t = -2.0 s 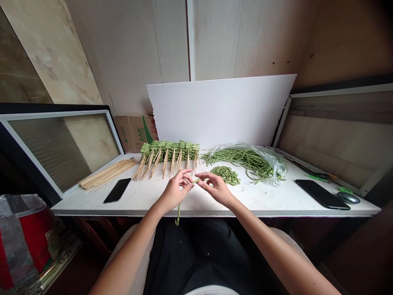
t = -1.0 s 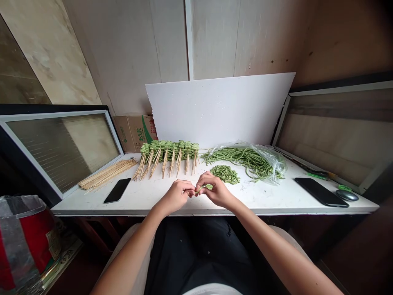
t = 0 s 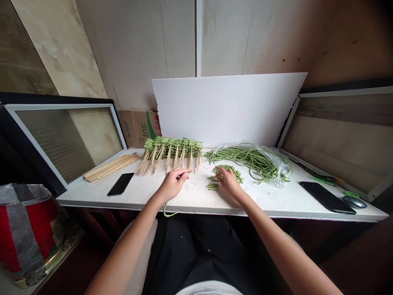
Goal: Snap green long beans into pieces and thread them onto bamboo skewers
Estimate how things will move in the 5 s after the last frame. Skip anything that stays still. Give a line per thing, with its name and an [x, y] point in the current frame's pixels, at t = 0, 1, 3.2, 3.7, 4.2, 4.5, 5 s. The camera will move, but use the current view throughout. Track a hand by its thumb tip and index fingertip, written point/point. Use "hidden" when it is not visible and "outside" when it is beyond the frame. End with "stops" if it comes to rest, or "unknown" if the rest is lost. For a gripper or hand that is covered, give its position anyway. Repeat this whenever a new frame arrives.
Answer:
long green bean: [165, 208] [165, 205] [194, 194] [192, 197] [191, 196] [193, 171] [180, 178]
right hand: [219, 177]/[214, 170] [217, 176]/[219, 183] [201, 175]/[202, 177] [201, 176]/[202, 176] [205, 171]/[205, 171] [210, 168]/[210, 166] [201, 177]/[202, 177]

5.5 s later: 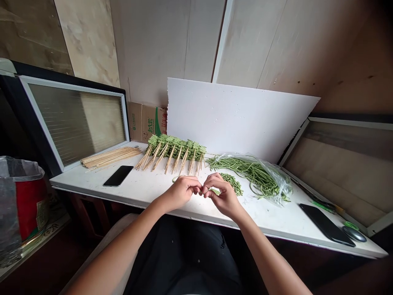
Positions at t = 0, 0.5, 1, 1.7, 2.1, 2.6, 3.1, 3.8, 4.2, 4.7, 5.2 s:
long green bean: [184, 182] [175, 182] [189, 186] [190, 187] [174, 181] [166, 181] [192, 185] [196, 180] [199, 183] [196, 189] [186, 180]
left hand: [194, 188]/[202, 196] [195, 182]/[200, 182] [200, 190]/[201, 174] [201, 189]/[201, 190] [197, 190]/[200, 198] [194, 178]/[199, 180] [196, 186]/[202, 180] [197, 182]/[199, 179] [202, 185]/[205, 185] [198, 189]/[203, 196] [193, 178]/[197, 177]
right hand: [203, 189]/[204, 195] [211, 187]/[210, 188] [206, 186]/[202, 184] [202, 190]/[202, 188] [205, 188]/[201, 193] [211, 183]/[209, 185] [212, 182]/[212, 186] [208, 181]/[207, 180] [205, 184]/[205, 183] [206, 191]/[207, 195] [215, 186]/[213, 186]

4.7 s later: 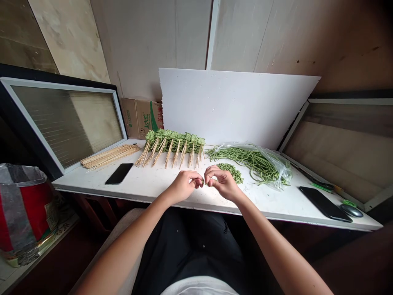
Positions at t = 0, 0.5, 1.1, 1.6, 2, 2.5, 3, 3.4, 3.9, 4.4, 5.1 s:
long green bean: [195, 180] [186, 172] [193, 177] [196, 175] [194, 181] [187, 198] [188, 181] [186, 189] [194, 189] [197, 178] [197, 182]
left hand: [198, 181]/[203, 186] [193, 170]/[196, 169] [200, 178]/[201, 171] [199, 178]/[200, 178] [199, 181]/[200, 189] [200, 189]/[200, 196] [196, 176]/[199, 178] [196, 176]/[199, 172] [204, 178]/[199, 173] [202, 174]/[201, 178] [201, 181]/[201, 189]
right hand: [206, 182]/[207, 185] [215, 176]/[213, 176] [210, 175]/[207, 175] [207, 175]/[205, 175] [202, 180]/[203, 182] [203, 187]/[203, 191] [211, 174]/[210, 174] [211, 180]/[212, 181] [205, 176]/[200, 171] [209, 170]/[207, 169] [202, 180]/[203, 183]

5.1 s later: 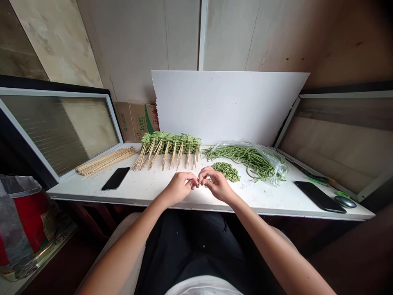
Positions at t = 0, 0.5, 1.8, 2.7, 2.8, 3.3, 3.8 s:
long green bean: [193, 182] [184, 174] [195, 175] hidden hidden hidden hidden
short green bean piece: hidden hidden hidden [205, 175] [208, 172] [231, 165] [239, 165]
left hand: [197, 180]/[197, 189] [186, 164]/[187, 170] [200, 175]/[201, 175] [200, 176]/[199, 179] [198, 172]/[198, 175] [197, 173]/[195, 178] [199, 180]/[196, 182]
right hand: [198, 179]/[199, 183] [207, 171]/[208, 172] [201, 177]/[200, 176] [207, 183]/[207, 183] [208, 174]/[208, 173] [229, 167]/[229, 167] [236, 163]/[235, 165]

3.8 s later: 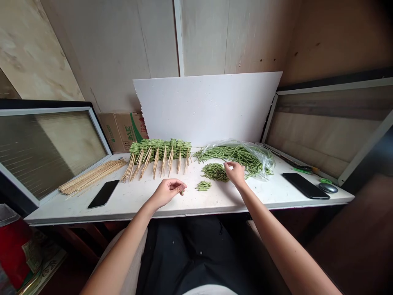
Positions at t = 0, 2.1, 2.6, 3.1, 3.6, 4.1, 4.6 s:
bamboo skewer: hidden [80, 182] [81, 179] [51, 179] [136, 162] [180, 174] [183, 181]
short green bean piece: [228, 165] hidden hidden [219, 167] [201, 158] [200, 164] [192, 169]
left hand: [187, 186]/[186, 188] [67, 196]/[66, 198] [60, 196]/[60, 197] [16, 195]/[18, 195] [119, 168]/[122, 169] [164, 179]/[165, 182] [178, 188]/[179, 191]

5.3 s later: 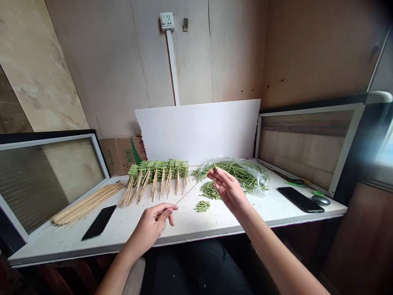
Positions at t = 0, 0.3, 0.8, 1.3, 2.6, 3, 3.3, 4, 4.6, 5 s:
bamboo skewer: [187, 193] [188, 194] [189, 194] [188, 195] [184, 195] [185, 195] [185, 198] [185, 202] [185, 205] [184, 198]
short green bean piece: [216, 170] [215, 170] [214, 170] [213, 174] [201, 182] [203, 183] [197, 188] [191, 194] [191, 196] [187, 191]
left hand: [173, 207]/[177, 210] [173, 207]/[174, 221] [173, 206]/[174, 219] [170, 208]/[171, 220] [165, 203]/[168, 211] [170, 204]/[170, 209] [170, 205]/[172, 213] [178, 209]/[178, 212] [178, 211]/[179, 221] [177, 208]/[179, 216]
right hand: [218, 170]/[213, 169] [218, 170]/[213, 171] [217, 172]/[212, 171] [214, 174]/[211, 175] [202, 185]/[202, 187] [203, 184]/[203, 189] [197, 189]/[197, 192] [191, 197]/[191, 199] [192, 199]/[192, 200] [200, 194]/[197, 189]

